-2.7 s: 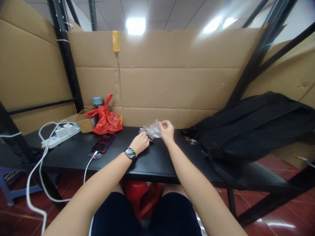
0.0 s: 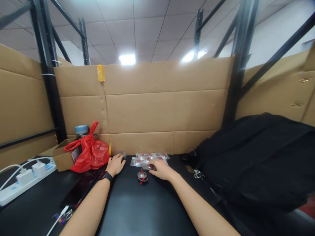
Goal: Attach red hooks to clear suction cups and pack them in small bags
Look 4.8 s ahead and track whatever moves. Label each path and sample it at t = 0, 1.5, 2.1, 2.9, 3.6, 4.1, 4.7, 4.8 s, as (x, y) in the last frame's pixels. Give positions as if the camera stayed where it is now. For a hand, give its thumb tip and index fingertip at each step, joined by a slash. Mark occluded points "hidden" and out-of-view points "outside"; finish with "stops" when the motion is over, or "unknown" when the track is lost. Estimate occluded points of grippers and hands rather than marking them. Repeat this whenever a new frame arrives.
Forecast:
small clear plastic bag: (121, 156) (121, 149) hidden hidden hidden hidden hidden hidden
small clear plastic bag: (148, 167) (148, 157) (121, 152) (120, 151) (120, 151) (120, 151) (120, 151) hidden
small clear plastic bag: hidden hidden (160, 159) (156, 156) (147, 162) (153, 154) (139, 152) (125, 150)
clear suction cup with red hook: hidden hidden (161, 162) (159, 157) (149, 166) (146, 166) (142, 165) (142, 165)
left hand: (124, 160)/(125, 156) (148, 165)/(151, 165) (122, 158)/(124, 154) (135, 156)/(137, 157) (144, 168)/(146, 164) (141, 167)/(148, 157) (138, 161)/(138, 163) (127, 157)/(129, 159)
right hand: (151, 171)/(148, 168) (151, 154)/(149, 152) (161, 164)/(157, 160) (155, 157)/(155, 153) (152, 155)/(151, 158) (161, 146)/(160, 149) (153, 151)/(151, 152) (154, 152)/(152, 153)

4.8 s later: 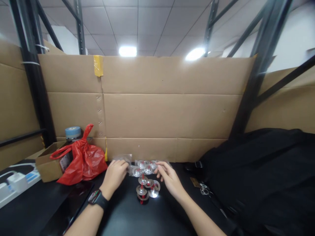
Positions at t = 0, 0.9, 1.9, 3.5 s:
small clear plastic bag: (124, 161) (118, 163) stops
small clear plastic bag: hidden (158, 169) (151, 180) (150, 170)
clear suction cup with red hook: hidden hidden (151, 182) (155, 206)
left hand: (126, 168)/(129, 170) (136, 179)/(142, 172) (148, 182)/(149, 172) (146, 178)/(144, 170)
right hand: (158, 166)/(155, 166) (159, 167)/(157, 174) (152, 175)/(152, 178) (155, 172)/(158, 167)

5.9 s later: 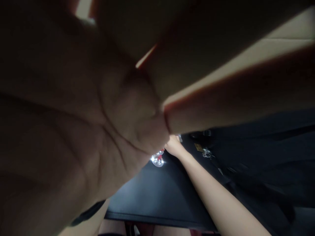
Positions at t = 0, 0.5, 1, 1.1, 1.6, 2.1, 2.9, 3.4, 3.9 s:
small clear plastic bag: hidden hidden (167, 130) (168, 132) (159, 137) (163, 132) (163, 133) (130, 126) (125, 127)
clear suction cup with red hook: hidden hidden (167, 131) (168, 133) (160, 140) (157, 152) stops
right hand: (165, 140)/(158, 136) (162, 139)/(160, 138) (168, 131)/(170, 128) (166, 132)/(170, 128) (160, 134)/(161, 138) (169, 128)/(167, 131) (169, 127)/(167, 131) (161, 136)/(162, 134) (179, 145)/(174, 137)

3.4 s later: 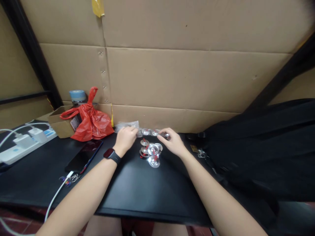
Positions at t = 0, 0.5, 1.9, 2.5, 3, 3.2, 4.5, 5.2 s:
small clear plastic bag: hidden (173, 139) (156, 137) (157, 133) (155, 132) (155, 130) (124, 127) (124, 126)
clear suction cup with red hook: hidden (174, 140) (157, 139) (170, 160) stops
left hand: (135, 134)/(136, 135) (128, 133)/(126, 132) (152, 149)/(152, 135) (150, 137)/(147, 128) (152, 143)/(154, 134) (151, 141)/(153, 132) (123, 133)/(126, 130) (127, 134)/(127, 132)
right hand: (158, 136)/(159, 135) (175, 145)/(171, 138) (159, 133)/(161, 134) (163, 130)/(164, 132) (160, 139)/(162, 128) (160, 137)/(163, 127) (165, 140)/(163, 134) (169, 141)/(168, 137)

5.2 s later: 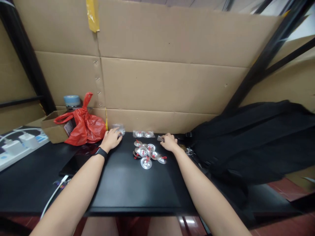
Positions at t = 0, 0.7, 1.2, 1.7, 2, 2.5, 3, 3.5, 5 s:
small clear plastic bag: (161, 138) (153, 136) (163, 133) (148, 141) (149, 140) (142, 135) (117, 130) stops
clear suction cup with red hook: (161, 138) (152, 141) (150, 147) (150, 147) (150, 147) (150, 147) (150, 147) (150, 147) hidden
clear suction cup with red hook: (149, 134) (149, 134) (149, 134) (149, 134) (149, 134) (149, 134) (149, 134) (154, 137) (151, 142)
left hand: (121, 136)/(121, 135) (122, 139)/(124, 134) (132, 142)/(136, 133) (144, 148)/(148, 140) (150, 147)/(152, 147) (142, 142)/(144, 142) (120, 136)/(122, 133) (122, 136)/(122, 136) (137, 142)/(141, 139)
right hand: (161, 142)/(160, 139) (159, 131)/(158, 134) (174, 128)/(171, 130) (154, 132)/(154, 134) (153, 133)/(154, 134) (154, 133)/(155, 130) (150, 138)/(148, 138) (158, 137)/(155, 134) (152, 136)/(151, 136)

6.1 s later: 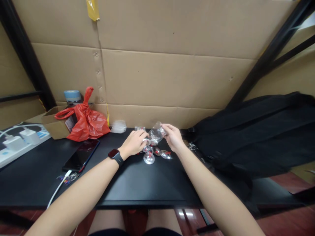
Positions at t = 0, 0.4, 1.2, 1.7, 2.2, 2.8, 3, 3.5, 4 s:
small clear plastic bag: (157, 134) (154, 135) (118, 127) (120, 126) stops
small clear plastic bag: (140, 129) (140, 129) (140, 129) (140, 129) (146, 131) (161, 131) (161, 131) (159, 131) (157, 130)
clear suction cup with red hook: (140, 130) (140, 130) (140, 130) (140, 130) (146, 131) (161, 131) (161, 131) (158, 131) (156, 142)
left hand: (146, 140)/(149, 138) (150, 142)/(152, 138) (113, 131)/(116, 132) (118, 132)/(121, 130) (123, 132)/(122, 133) (124, 133)/(123, 132) (125, 130)/(125, 130) stops
right hand: (162, 125)/(160, 126) (159, 127)/(157, 129) (155, 134)/(152, 135) (146, 135)/(143, 134) (148, 133)/(147, 132) (163, 136)/(162, 133) (163, 134)/(163, 131) (162, 125)/(163, 127) (163, 124)/(164, 127)

